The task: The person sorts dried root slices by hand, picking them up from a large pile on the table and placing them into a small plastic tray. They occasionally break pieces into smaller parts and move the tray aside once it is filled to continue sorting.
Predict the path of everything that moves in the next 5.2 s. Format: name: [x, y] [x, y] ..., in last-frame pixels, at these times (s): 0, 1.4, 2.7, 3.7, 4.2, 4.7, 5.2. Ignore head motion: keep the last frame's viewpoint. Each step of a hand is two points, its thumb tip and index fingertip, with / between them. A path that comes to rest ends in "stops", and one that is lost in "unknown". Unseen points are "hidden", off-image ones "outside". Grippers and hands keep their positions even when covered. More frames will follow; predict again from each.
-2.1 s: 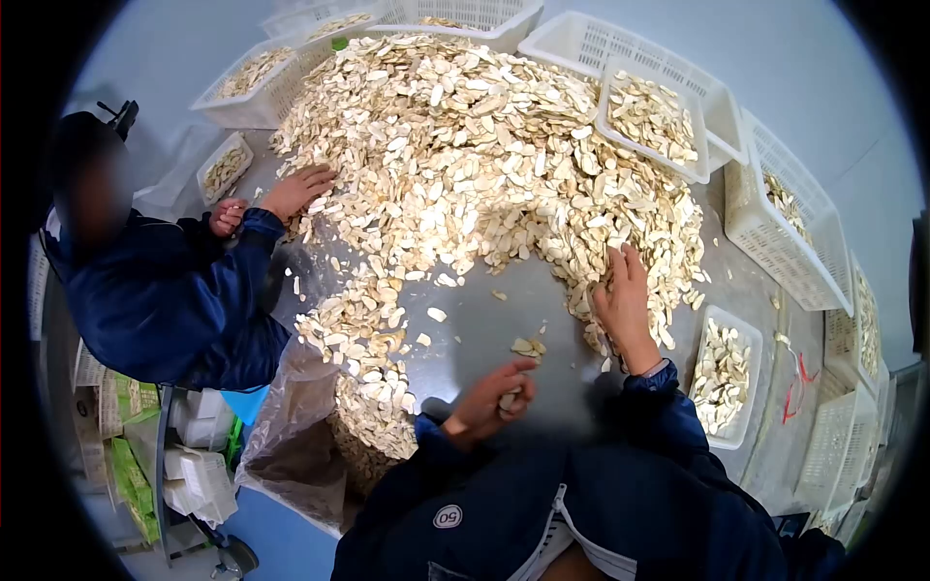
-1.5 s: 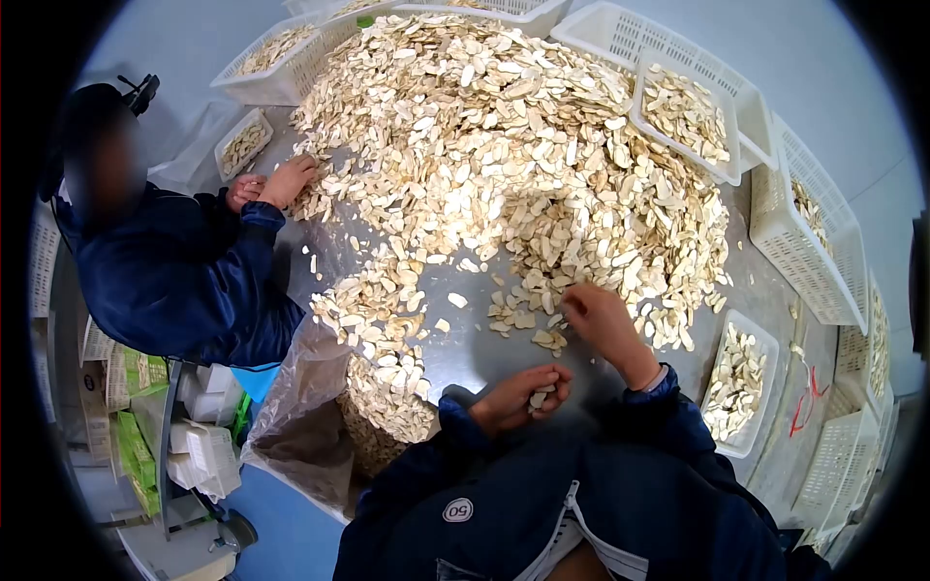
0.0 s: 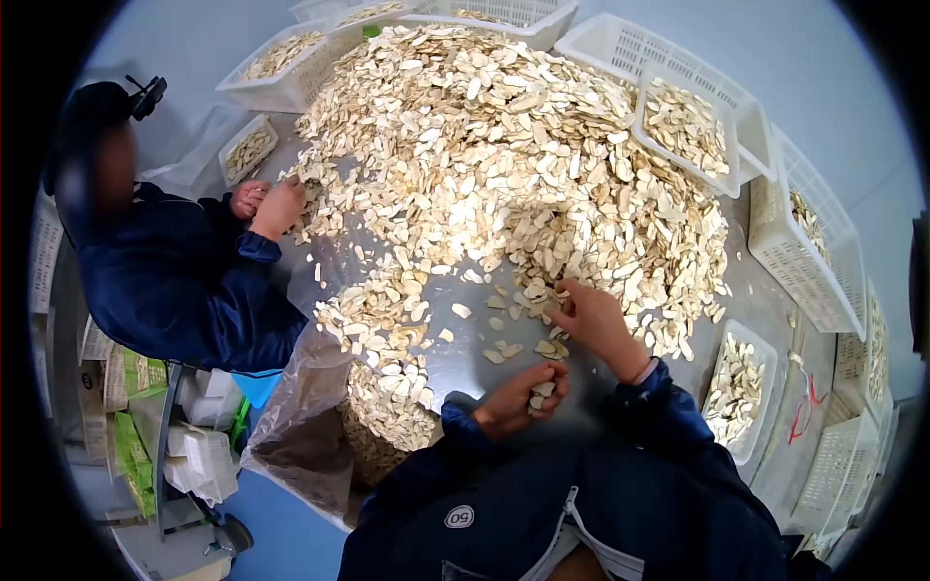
right hand: [552, 307]/[561, 298] [632, 267]/[644, 275] [569, 308]/[569, 298] [584, 303]/[578, 291] [589, 314]/[582, 305] [544, 304]/[545, 299] [544, 307]/[542, 297]

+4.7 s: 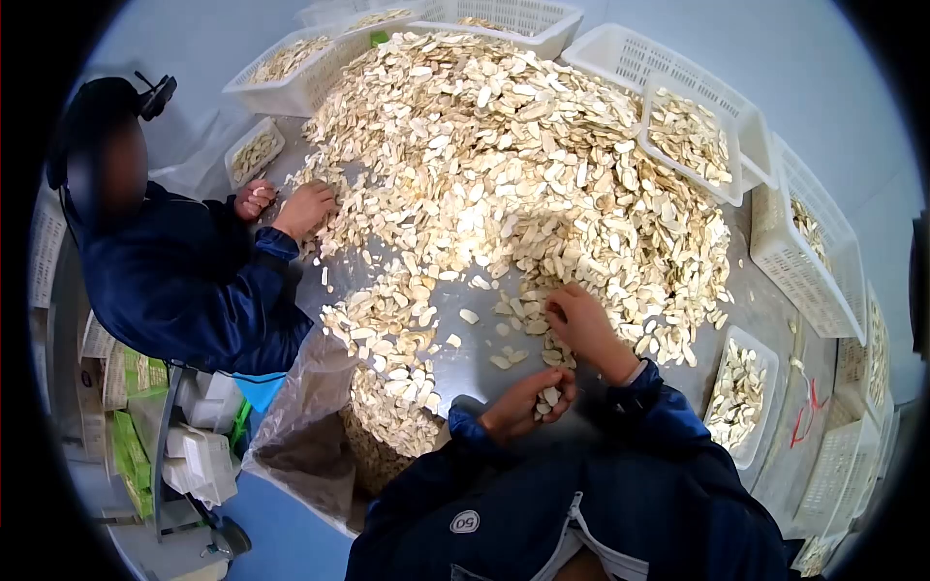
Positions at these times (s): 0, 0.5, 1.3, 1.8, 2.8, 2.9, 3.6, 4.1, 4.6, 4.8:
handful of dried root slices: [548, 401] [548, 402] [546, 395] [547, 395] [547, 396] [548, 396] [548, 398] [547, 395] [551, 410] [550, 426]
left hand: [555, 370]/[571, 379] [555, 371]/[572, 376] [550, 367]/[563, 380] [553, 366]/[565, 379] [551, 365]/[568, 371] [552, 369]/[565, 374] [554, 369]/[566, 376] [547, 360]/[565, 372] [567, 385]/[576, 396] [575, 406]/[578, 419]
right hand: [551, 310]/[552, 306] [551, 314]/[550, 303] [553, 332]/[558, 329] [541, 335]/[544, 325] [547, 306]/[544, 296] [541, 302]/[538, 290] [529, 319]/[526, 310] [534, 315]/[529, 314] [515, 340]/[507, 328] [508, 364]/[504, 350]

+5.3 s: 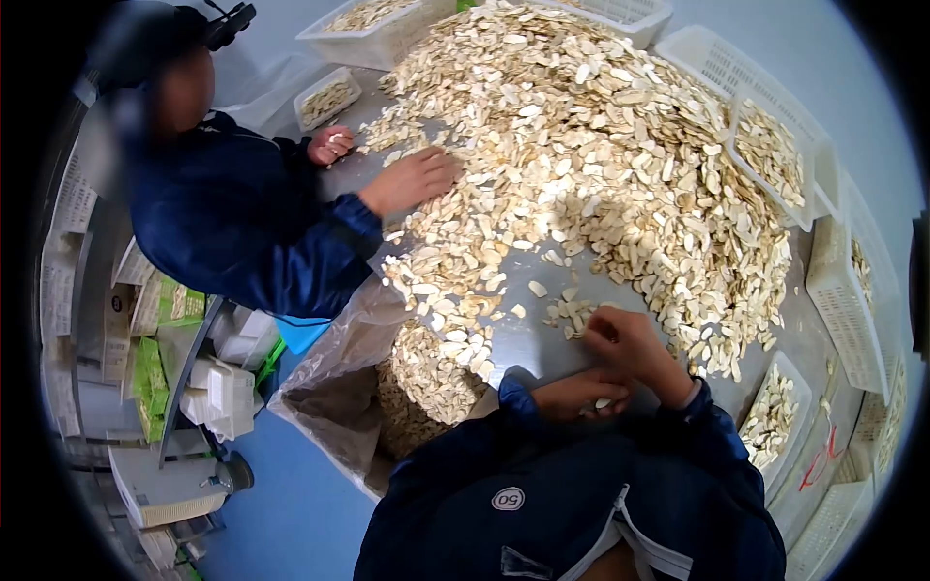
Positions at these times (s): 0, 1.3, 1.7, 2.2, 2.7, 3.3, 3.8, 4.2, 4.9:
left hand: [627, 392]/[630, 400] [600, 394]/[613, 377] [597, 384]/[616, 363] [599, 394]/[619, 366] [603, 388]/[620, 359] [598, 396]/[617, 361] [597, 396]/[617, 362] [595, 386]/[609, 350] [612, 349]/[619, 355]
right hand: [589, 335]/[595, 330] [490, 360]/[483, 355] [503, 338]/[499, 331] [502, 344]/[494, 331] [501, 325]/[495, 315] [519, 335]/[520, 328] [503, 328]/[492, 320] [499, 330]/[486, 323] [512, 301]/[511, 305]

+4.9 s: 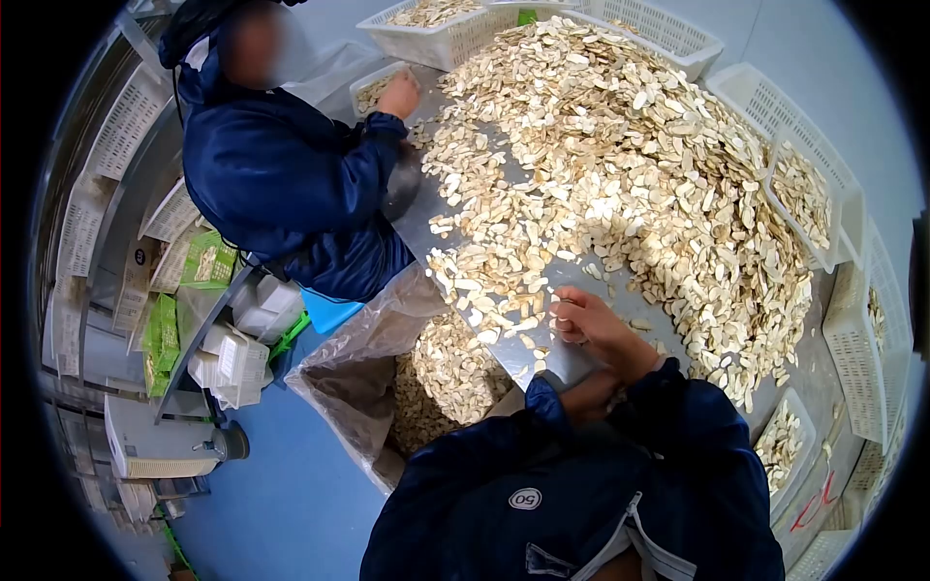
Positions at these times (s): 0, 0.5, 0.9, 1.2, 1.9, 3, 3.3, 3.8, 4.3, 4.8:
handful of dried root slices: hidden [621, 384] [623, 404] [626, 410] [625, 417] [621, 418] [625, 417] [622, 410] [623, 406] [627, 401]
few pale root slices: [559, 322] [648, 334] hidden hidden hidden hidden hidden hidden hidden hidden
left hand: [638, 364]/[644, 371] [629, 347]/[649, 363] [646, 380]/[650, 396] [648, 393]/[654, 403] [644, 409]/[651, 417] [643, 406]/[652, 412] [646, 405]/[655, 406] [645, 395]/[651, 401] [646, 388]/[653, 396] [643, 378]/[655, 390]
right hand: [554, 305]/[553, 308] [664, 291]/[636, 322] [665, 316]/[662, 317] [632, 324]/[628, 315] [605, 343]/[612, 336] [644, 335]/[644, 330] [647, 345]/[641, 334] [648, 354]/[644, 342] [658, 331]/[655, 328] [648, 318]/[642, 307]

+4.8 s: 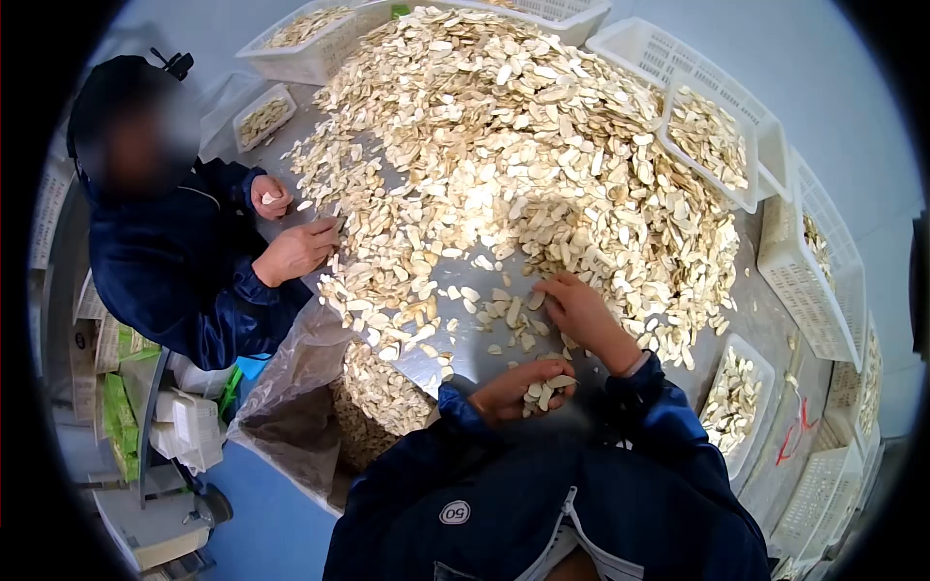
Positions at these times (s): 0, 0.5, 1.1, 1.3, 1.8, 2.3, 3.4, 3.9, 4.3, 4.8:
handful of dried root slices: [545, 392] [544, 394] [539, 361] [620, 326] hidden hidden hidden hidden hidden hidden
left hand: [556, 365]/[573, 374] [555, 363]/[574, 376] [547, 329]/[562, 337] [625, 293]/[644, 303] [736, 362]/[732, 352] [706, 405]/[718, 393] [726, 395]/[729, 388] [695, 404]/[703, 402] [714, 371]/[722, 363] [704, 371]/[713, 363]
right hand: [548, 302]/[539, 292] [567, 322]/[561, 310] [643, 399]/[633, 390] [650, 414]/[637, 407] [660, 422]/[649, 412] [649, 429]/[645, 412] [650, 429]/[640, 421] [644, 430]/[637, 424] [651, 426]/[641, 423] [646, 423]/[639, 416]

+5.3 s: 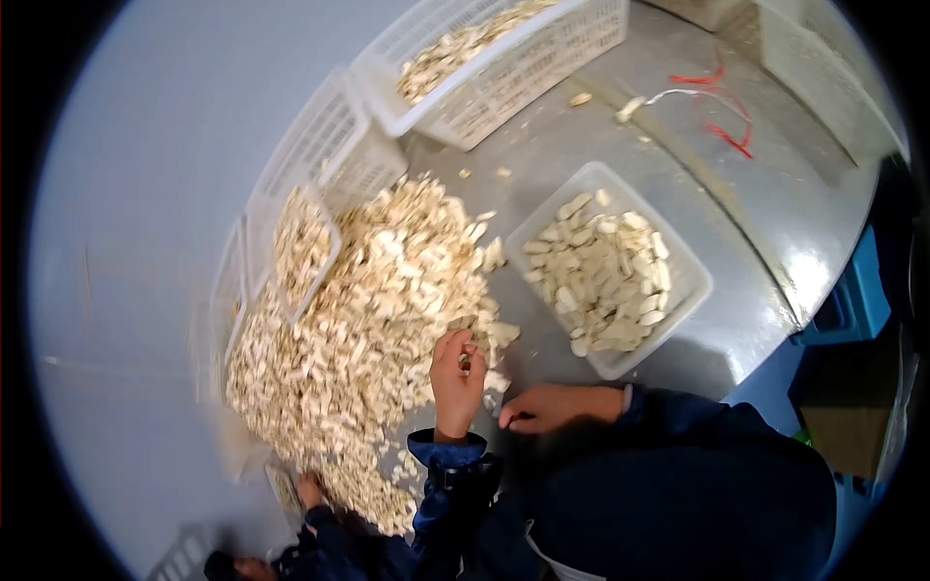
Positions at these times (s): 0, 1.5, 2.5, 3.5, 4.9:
brown-edged root slice: [465, 360] [498, 391] [498, 419] [505, 437] hidden
left hand: [479, 351]/[471, 333] [489, 406]/[484, 398] [482, 410]/[486, 400] [491, 442]/[492, 434] [408, 410]/[392, 399]
right hand: [514, 428]/[507, 427] [505, 398]/[494, 383] [494, 417]/[503, 424] [498, 431]/[508, 434] [500, 409]/[498, 414]

